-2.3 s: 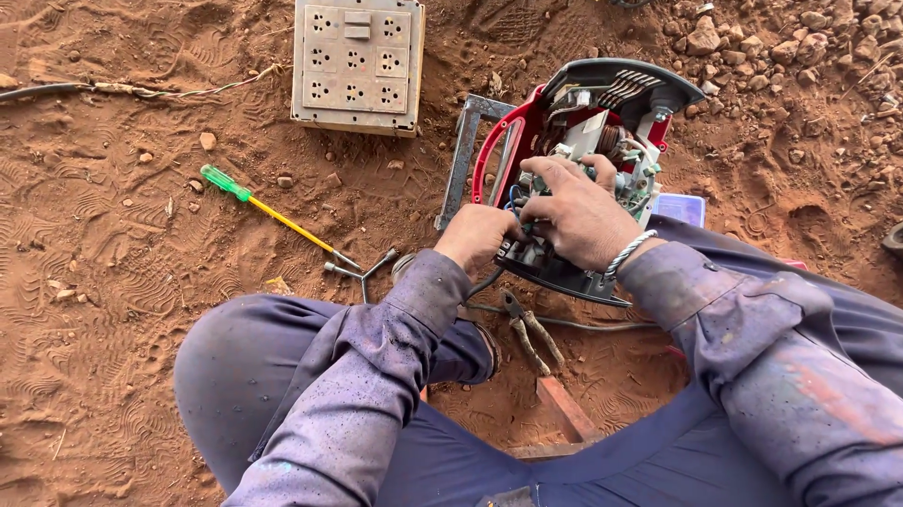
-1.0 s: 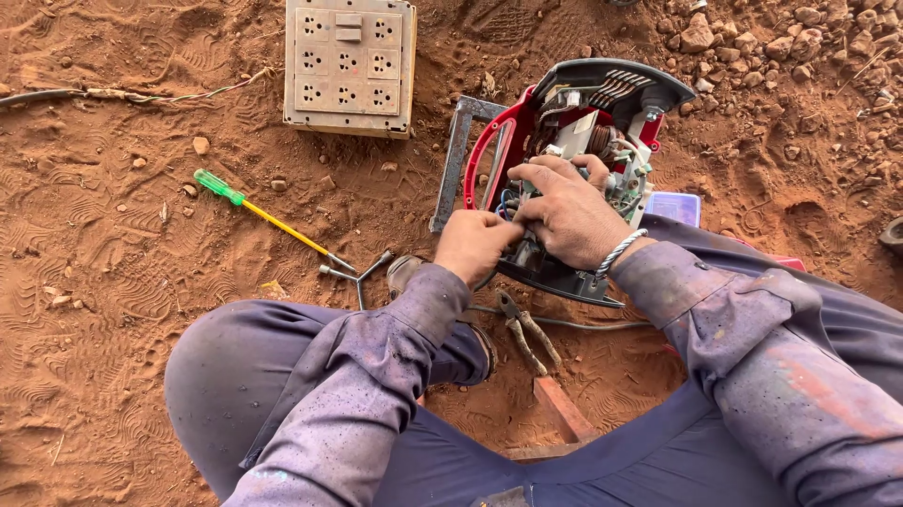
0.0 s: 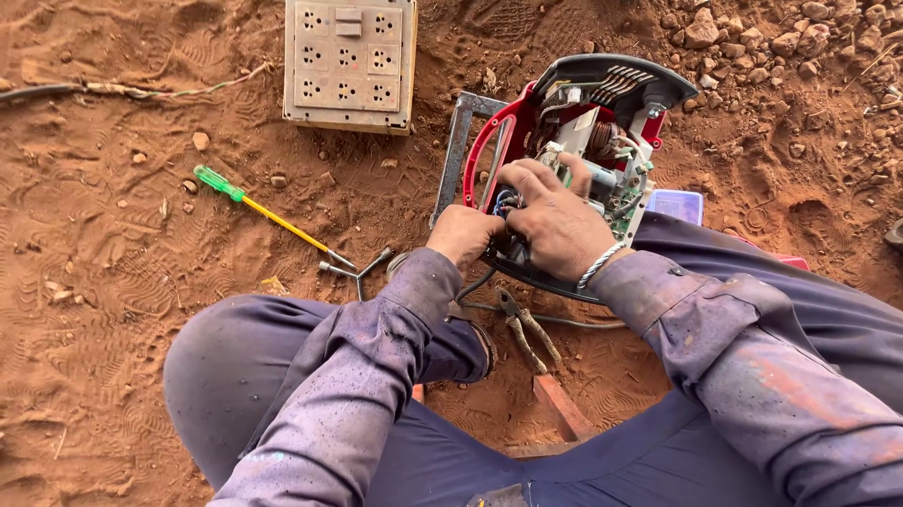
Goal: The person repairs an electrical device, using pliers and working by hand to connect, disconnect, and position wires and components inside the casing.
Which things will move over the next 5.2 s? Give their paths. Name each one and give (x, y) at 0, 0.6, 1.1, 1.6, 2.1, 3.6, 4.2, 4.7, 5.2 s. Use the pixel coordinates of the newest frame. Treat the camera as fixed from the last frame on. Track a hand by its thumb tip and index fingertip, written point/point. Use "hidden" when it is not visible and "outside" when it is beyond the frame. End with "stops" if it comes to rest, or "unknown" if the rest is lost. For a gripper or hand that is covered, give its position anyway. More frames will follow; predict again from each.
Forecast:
left hand: (503, 226)/(500, 233) (505, 237)/(500, 248) (476, 208)/(491, 205) (497, 237)/(491, 220) (502, 228)/(506, 211) (494, 224)/(499, 222) (497, 226)/(498, 219) stops

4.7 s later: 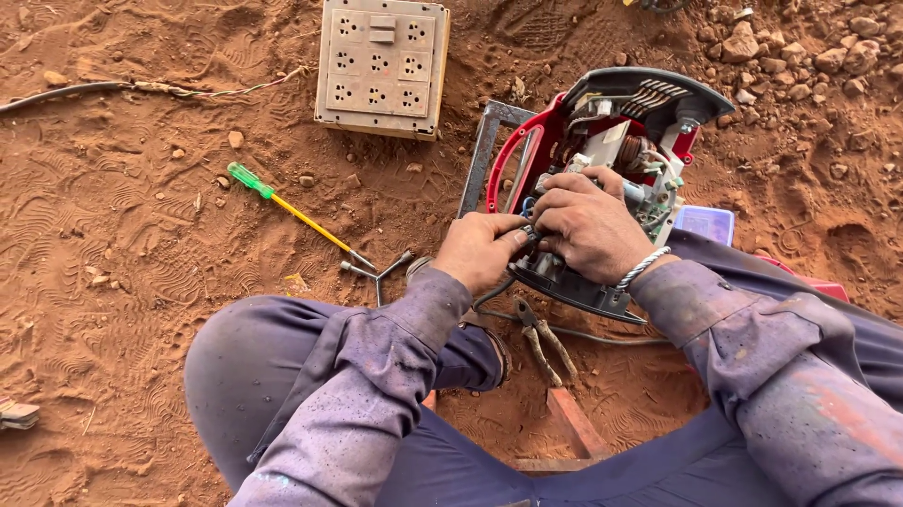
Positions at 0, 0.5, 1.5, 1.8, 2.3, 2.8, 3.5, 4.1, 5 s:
left hand: (526, 237)/(529, 225) (527, 241)/(531, 227) (513, 228)/(518, 209) (517, 231)/(521, 208) (518, 232)/(518, 212) (510, 251)/(521, 211) (521, 233)/(523, 214) (518, 244)/(527, 222) (514, 246)/(533, 209)

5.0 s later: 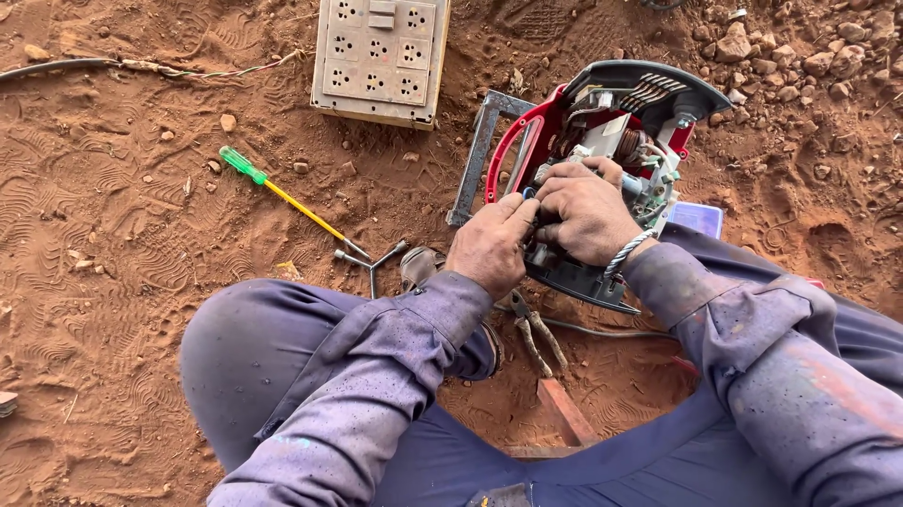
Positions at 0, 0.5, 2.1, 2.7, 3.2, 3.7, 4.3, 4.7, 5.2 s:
bundle of thin electrical wires: (532, 203) (527, 216) (539, 217) (543, 212) (551, 196) (559, 188) (560, 256) (560, 250) (557, 237)
left hand: (515, 235)/(534, 197) (516, 205)/(521, 204) (530, 219)/(528, 236) (541, 206)/(535, 216) (549, 192)/(545, 204) (558, 183)/(551, 195) (567, 270)/(549, 269) (557, 259)/(542, 274) (550, 237)/(553, 251)
right hand: (540, 240)/(542, 217) (548, 236)/(541, 220) (572, 172)/(578, 156) unknown

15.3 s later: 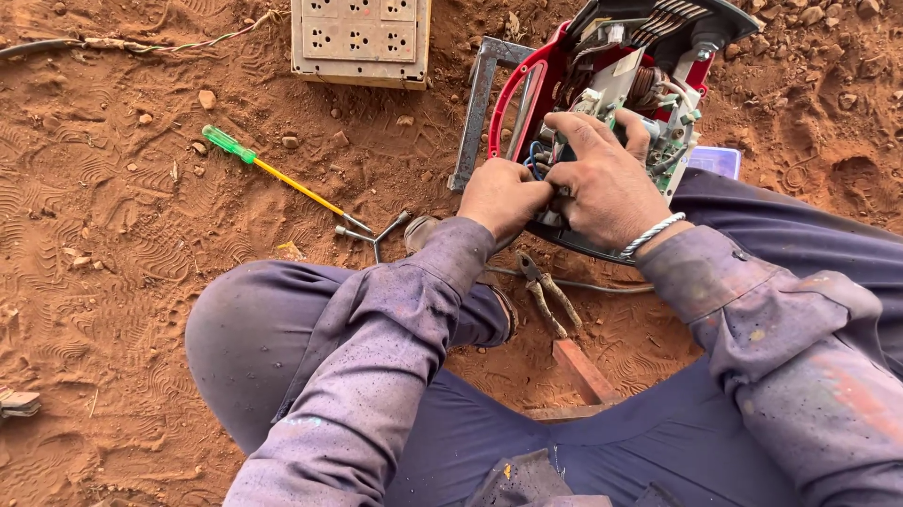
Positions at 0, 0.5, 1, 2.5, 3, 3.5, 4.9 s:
left hand: (546, 191)/(538, 202) (543, 192)/(536, 199) (548, 192)/(533, 203) (538, 190)/(546, 176) (538, 188)/(546, 172) (557, 167)/(542, 184) (547, 195)/(535, 179)
right hand: (562, 203)/(554, 192) (563, 199)/(553, 185) (567, 190)/(555, 184) (566, 195)/(558, 179) (565, 194)/(562, 181) (566, 192)/(560, 175) (564, 194)/(565, 181)

